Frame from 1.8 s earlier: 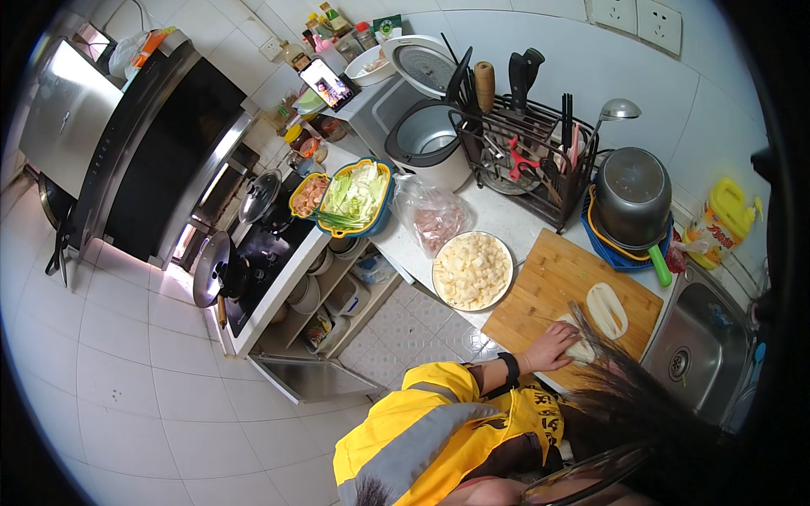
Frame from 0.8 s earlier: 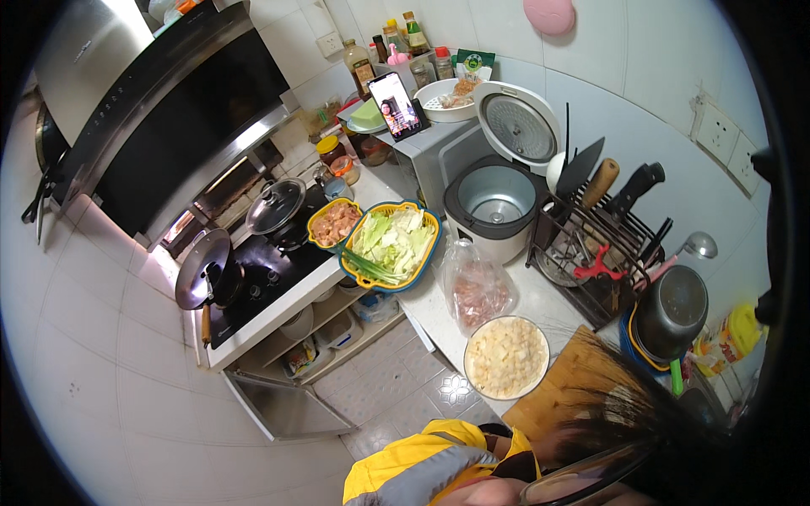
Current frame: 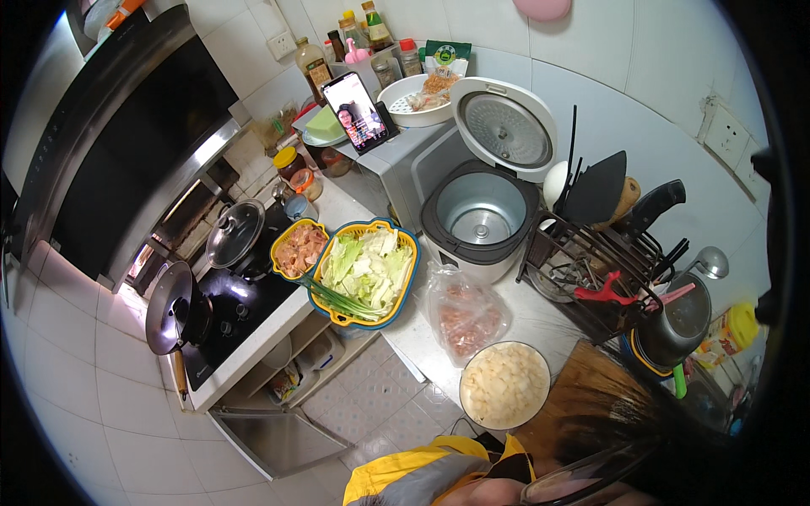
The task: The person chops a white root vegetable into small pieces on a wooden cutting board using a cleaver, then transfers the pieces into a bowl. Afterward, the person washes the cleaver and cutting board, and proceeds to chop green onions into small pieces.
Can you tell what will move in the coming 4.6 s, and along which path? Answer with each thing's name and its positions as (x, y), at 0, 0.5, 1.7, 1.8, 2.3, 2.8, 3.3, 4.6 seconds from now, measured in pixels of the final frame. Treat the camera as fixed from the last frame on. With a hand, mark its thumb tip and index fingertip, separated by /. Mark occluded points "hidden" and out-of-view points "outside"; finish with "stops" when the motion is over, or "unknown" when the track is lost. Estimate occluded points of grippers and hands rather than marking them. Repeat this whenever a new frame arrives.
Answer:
steel cleaver with black handle: hidden hidden (596, 427) (595, 429) (595, 427) (598, 428) (598, 430) (584, 451)
left hand: (570, 467)/(585, 452) (571, 472)/(585, 458) (581, 456)/(590, 441) (579, 456)/(589, 441) (579, 455)/(586, 442) (581, 453)/(586, 442) (580, 455)/(586, 444) (575, 458)/(576, 449)
right hand: (617, 464)/(624, 459) (612, 464)/(615, 464) (608, 457)/(610, 459) (608, 458)/(611, 460) (608, 458)/(610, 458) (610, 457)/(612, 457) (610, 460)/(612, 461) (595, 487)/(600, 473)

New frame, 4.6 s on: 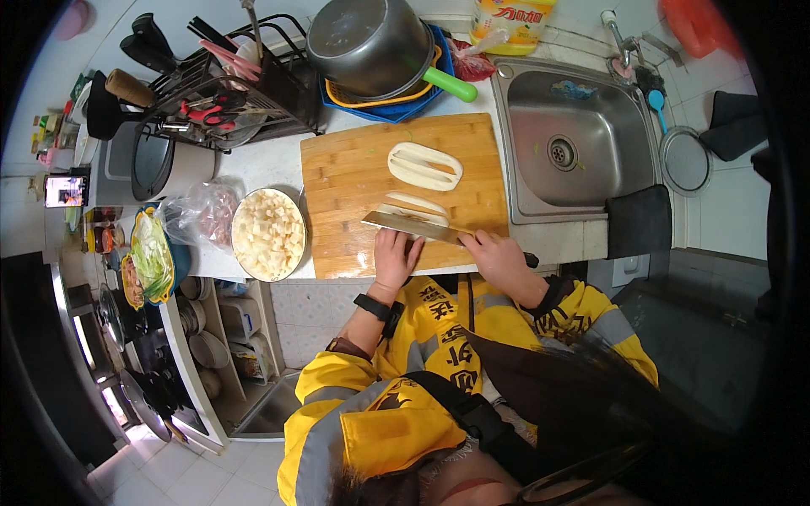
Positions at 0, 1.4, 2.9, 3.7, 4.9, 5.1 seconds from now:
steel cleaver with black handle: (415, 228) (412, 201) (412, 223) (411, 224) (402, 228) (394, 221)
left hand: (421, 239)/(411, 230) (419, 237)/(415, 219) (411, 240)/(404, 230) (411, 243)/(403, 233) (400, 239)/(398, 231) (400, 238)/(398, 232)
right hand: (476, 253)/(465, 236) (463, 223)/(459, 210) (473, 250)/(468, 238) (469, 250)/(464, 237) (457, 246)/(455, 234) (451, 241)/(446, 226)

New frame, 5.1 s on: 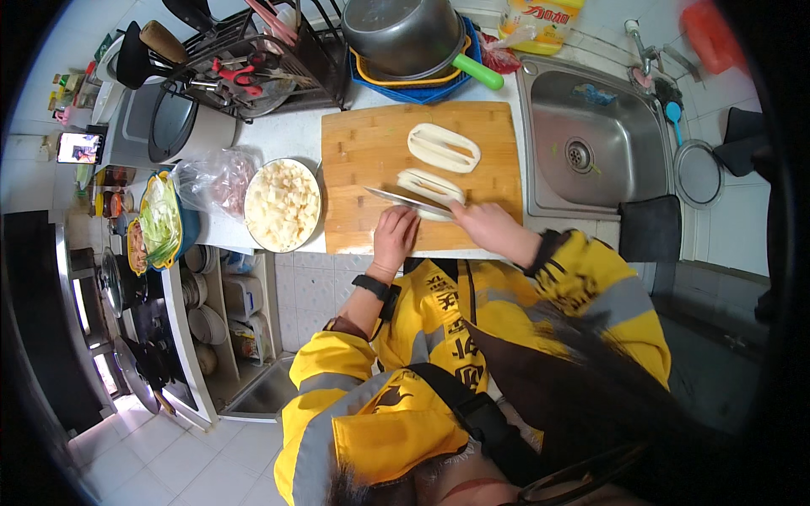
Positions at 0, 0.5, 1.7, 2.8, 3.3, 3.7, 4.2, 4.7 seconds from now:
steel cleaver with black handle: (411, 201) (462, 165) (429, 193) (405, 191) (412, 193) (404, 187) (402, 186) (395, 190)
white lotus root slab: (430, 194) (438, 196) (405, 187) (403, 195) stops
left hand: (415, 220)/(414, 213) (419, 213)/(440, 183) (411, 200)/(406, 183) (407, 214)/(400, 193) (402, 220)/(394, 201) (400, 223)/(393, 204) (398, 226)/(392, 207) (395, 226)/(389, 210)
right hand: (467, 226)/(462, 211) (500, 202)/(508, 196) (473, 230)/(469, 217) (462, 224)/(452, 211) (462, 224)/(454, 212) (453, 219)/(452, 209) (450, 217)/(449, 209) (438, 220)/(439, 211)

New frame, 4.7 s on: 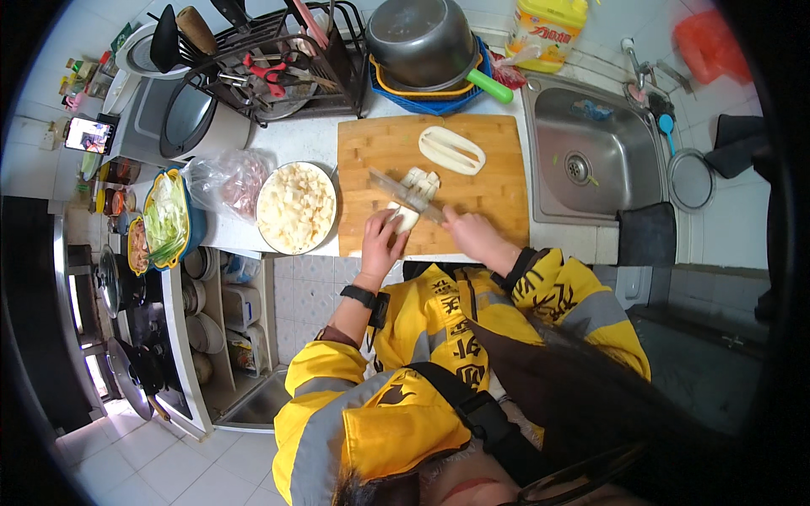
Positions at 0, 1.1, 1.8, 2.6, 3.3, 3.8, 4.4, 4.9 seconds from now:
steel cleaver with black handle: (409, 196) (403, 208) (401, 204) (414, 187) (441, 224) (482, 200) (482, 213) (430, 217)
white lotus root slab: (411, 201) (412, 195) (414, 192) (415, 189) (421, 184) (413, 195) (418, 197) (425, 191)
left hand: (406, 232)/(401, 215) (401, 234)/(395, 220) (399, 229)/(393, 218) (407, 221)/(401, 208) (419, 209)/(427, 186) (435, 199)/(439, 182) (438, 210)/(418, 179) (441, 198)/(425, 176)
right hand: (449, 225)/(450, 217) (448, 237)/(446, 228) (437, 229)/(444, 223) (455, 218)/(459, 212) (489, 225)/(482, 216) (519, 234)/(524, 236) (503, 248)/(502, 252) (430, 244)/(430, 248)

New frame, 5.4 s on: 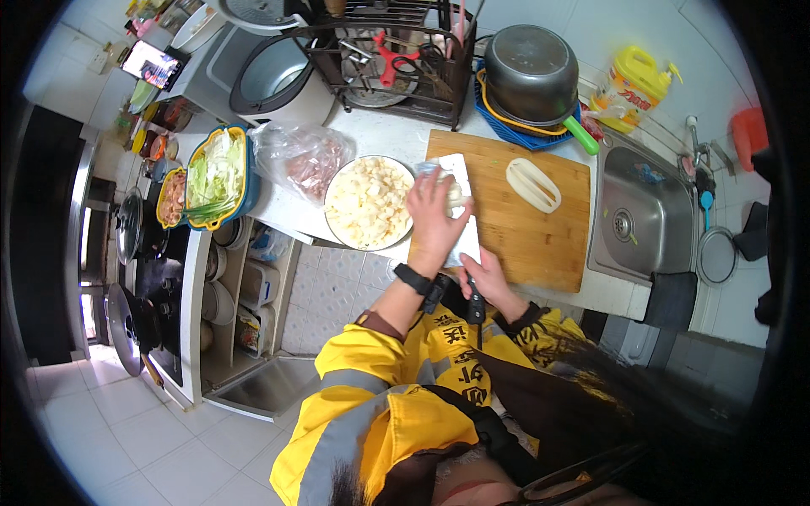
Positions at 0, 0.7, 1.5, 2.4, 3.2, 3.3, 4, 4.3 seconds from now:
steel cleaver with black handle: (458, 215) (427, 204) (440, 200) (437, 187) (433, 195) (433, 198) (465, 204) (467, 204)
white lotus root slab: (451, 196) (381, 192) hidden hidden hidden hidden hidden hidden
left hand: (466, 203)/(451, 179) (400, 198)/(385, 180) (409, 212)/(401, 184) (410, 222)/(410, 205) (390, 169)/(387, 162) (399, 167)/(397, 159) (348, 190)/(344, 175) (341, 183)/(337, 169)
right hand: (461, 256)/(458, 256) (446, 244)/(444, 248) (456, 239)/(454, 243) (452, 224)/(451, 228) (456, 233)/(455, 235) (454, 236)/(452, 237) (483, 248)/(479, 247) (486, 248)/(480, 246)

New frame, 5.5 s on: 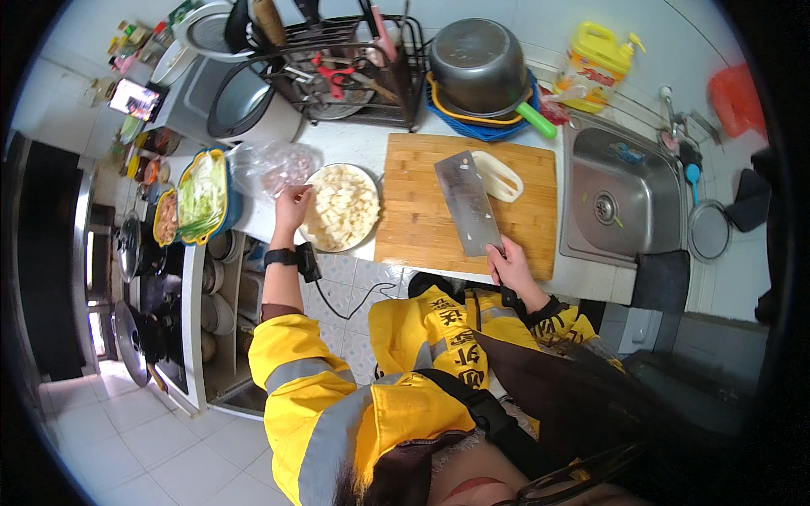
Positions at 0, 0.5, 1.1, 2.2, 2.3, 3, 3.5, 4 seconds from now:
steel cleaver with black handle: (468, 204) (557, 205) (543, 204) (477, 227) (477, 228) (470, 218) (467, 195) (465, 226)
white lotus root slab with long grooves: (497, 176) (491, 177) (461, 220) (469, 230) stops
left hand: (308, 191)/(308, 188) (486, 206)/(494, 180) (472, 249)/(489, 222) (469, 242)/(466, 229) (469, 242)/(465, 229) (470, 240)/(467, 224) (471, 237)/(472, 218) (461, 238)/(457, 223)
right hand: (487, 247)/(483, 248) (555, 254)/(553, 246) (573, 243)/(573, 239) (521, 273)/(517, 259) (521, 271)/(517, 258) (506, 258)/(507, 247) (502, 231)/(503, 219) (507, 264)/(504, 251)

